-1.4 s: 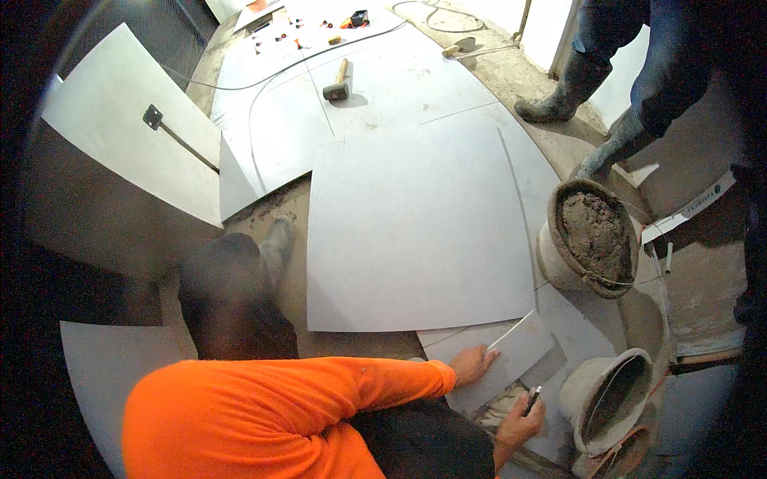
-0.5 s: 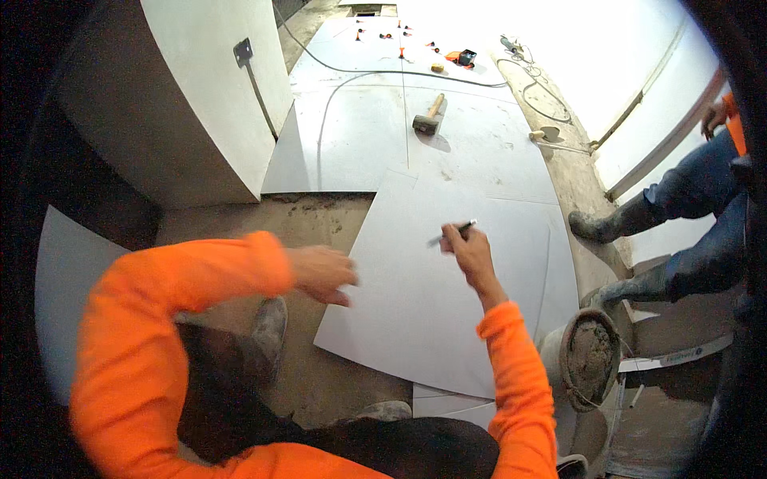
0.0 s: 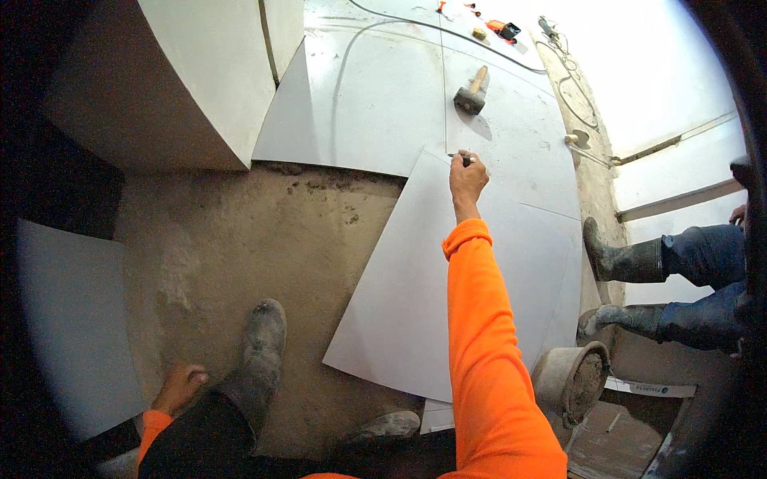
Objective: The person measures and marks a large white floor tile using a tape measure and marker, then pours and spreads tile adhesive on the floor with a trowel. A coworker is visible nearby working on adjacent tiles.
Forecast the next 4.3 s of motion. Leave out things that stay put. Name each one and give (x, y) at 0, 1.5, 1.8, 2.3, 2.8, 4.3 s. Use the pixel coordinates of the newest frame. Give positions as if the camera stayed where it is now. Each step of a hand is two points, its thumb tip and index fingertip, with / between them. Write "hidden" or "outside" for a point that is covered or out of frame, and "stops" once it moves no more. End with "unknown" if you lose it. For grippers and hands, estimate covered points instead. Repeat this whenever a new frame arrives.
black marker pen: (464, 158) (463, 203) (464, 198) (454, 191) (463, 399) (467, 433)
left hand: (203, 377)/(200, 369) (190, 386)/(187, 381) (193, 381)/(191, 378) (199, 373)/(197, 370) (214, 276)/(212, 271) (337, 300)/(331, 282)
right hand: (458, 156)/(460, 154) (451, 201)/(452, 181) (453, 193)/(457, 177) (445, 194)/(441, 182) (458, 395)/(464, 393) (454, 429)/(453, 433)

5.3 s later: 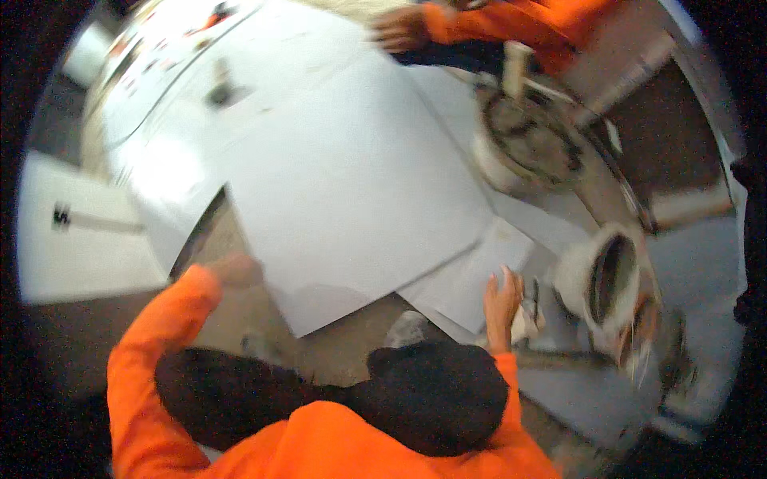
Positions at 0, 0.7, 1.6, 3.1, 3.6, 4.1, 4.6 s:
small rectangular white tile offcut: (487, 275) (487, 275) (524, 327) (531, 323) stops
left hand: (258, 279)/(253, 279) (237, 292)/(240, 299) (237, 303)/(240, 307) (246, 289)/(247, 294) (234, 337)/(238, 343) (169, 417)/(178, 420) (168, 241)/(175, 240)
right hand: (492, 277)/(503, 268) (456, 267)/(504, 250) (503, 326)/(546, 317) (557, 332)/(567, 332) (368, 238)/(373, 232) (300, 297)/(292, 292) (364, 274)/(367, 257)

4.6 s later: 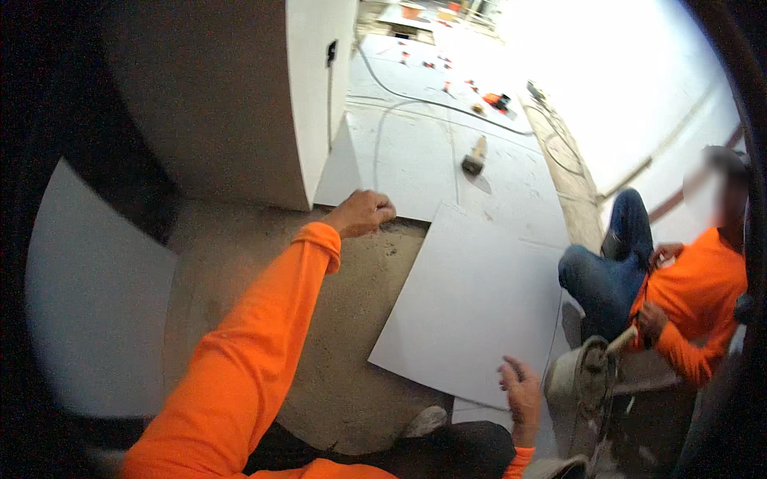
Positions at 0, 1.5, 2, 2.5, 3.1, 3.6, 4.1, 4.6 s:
left hand: (391, 207)/(385, 210) (169, 67)/(182, 76) unknown
right hand: (501, 369)/(502, 361) (337, 380)/(351, 362) (342, 374)/(356, 351) (348, 414)/(365, 383) (341, 423)/(358, 390) (334, 424)/(352, 389) (336, 426)/(355, 390) (340, 430)/(358, 396)

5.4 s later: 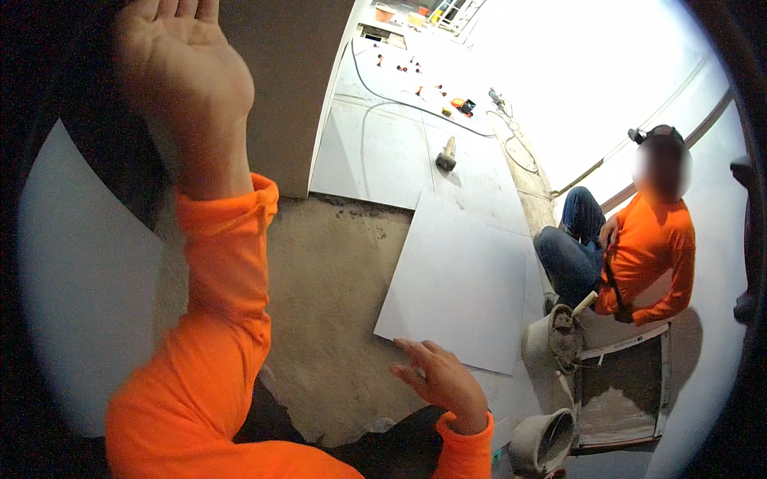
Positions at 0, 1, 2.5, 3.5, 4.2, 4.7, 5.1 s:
right hand: (395, 370)/(399, 340) (386, 422)/(387, 382) (464, 324)/(465, 314) (419, 325)/(421, 304) (420, 330)/(423, 309) (420, 332)/(423, 308) (420, 337)/(424, 308)

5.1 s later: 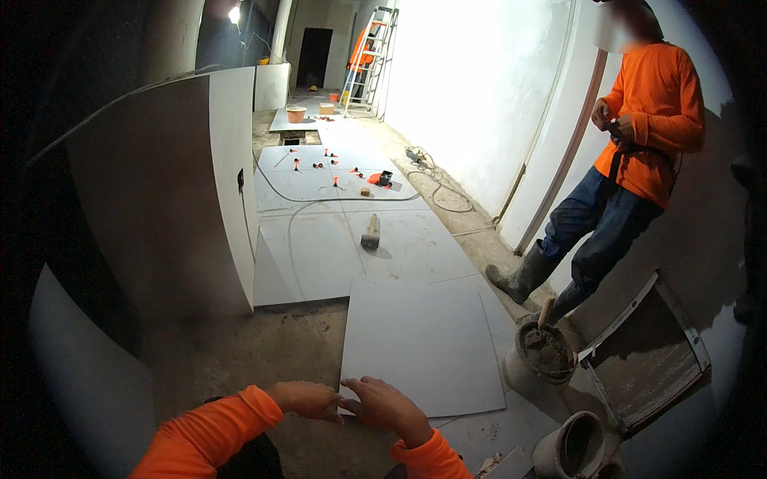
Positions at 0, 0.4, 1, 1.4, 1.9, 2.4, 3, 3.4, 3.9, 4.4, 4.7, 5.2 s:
left hand: (342, 423)/(348, 412) (338, 424)/(343, 413) (340, 427)/(343, 415) (336, 427)/(335, 412) (334, 439)/(340, 417) (330, 435)/(337, 414) (331, 434)/(334, 413) (326, 433)/(331, 412) outside/(328, 460) outside/(324, 470) outside/(337, 460) (347, 439)/(347, 425)
right hand: (348, 406)/(347, 381) (342, 404)/(343, 384) (341, 406)/(343, 383) (343, 407)/(342, 383) (344, 404)/(348, 382) (342, 403)/(347, 383) (345, 402)/(351, 382) (349, 388)/(343, 375) (344, 401)/(349, 387) (390, 428)/(398, 408) (444, 425)/(454, 416) (522, 387)/(533, 387)

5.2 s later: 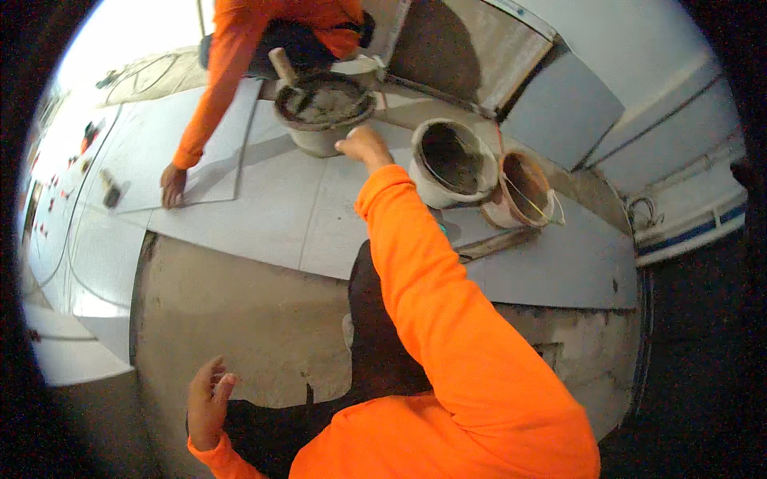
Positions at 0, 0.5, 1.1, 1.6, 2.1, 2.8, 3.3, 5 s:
off-white bucket with wire handle: (453, 164) (464, 176) (275, 204) (105, 376) (183, 314) (100, 303) (139, 365) (455, 159)
left hand: (231, 378)/(221, 362) (198, 449)/(190, 412) (210, 347)/(222, 337) (130, 413)/(132, 390) (150, 335)/(158, 333) (66, 373)/(60, 348) (134, 423)/(139, 403) outside
right hand: (344, 151)/(359, 142) (496, 116)/(507, 133) (271, 44)/(313, 98) (94, 297)/(116, 297) (219, 305)/(237, 305) (156, 290)/(164, 294) (133, 317)/(164, 314) (341, 145)/(352, 143)

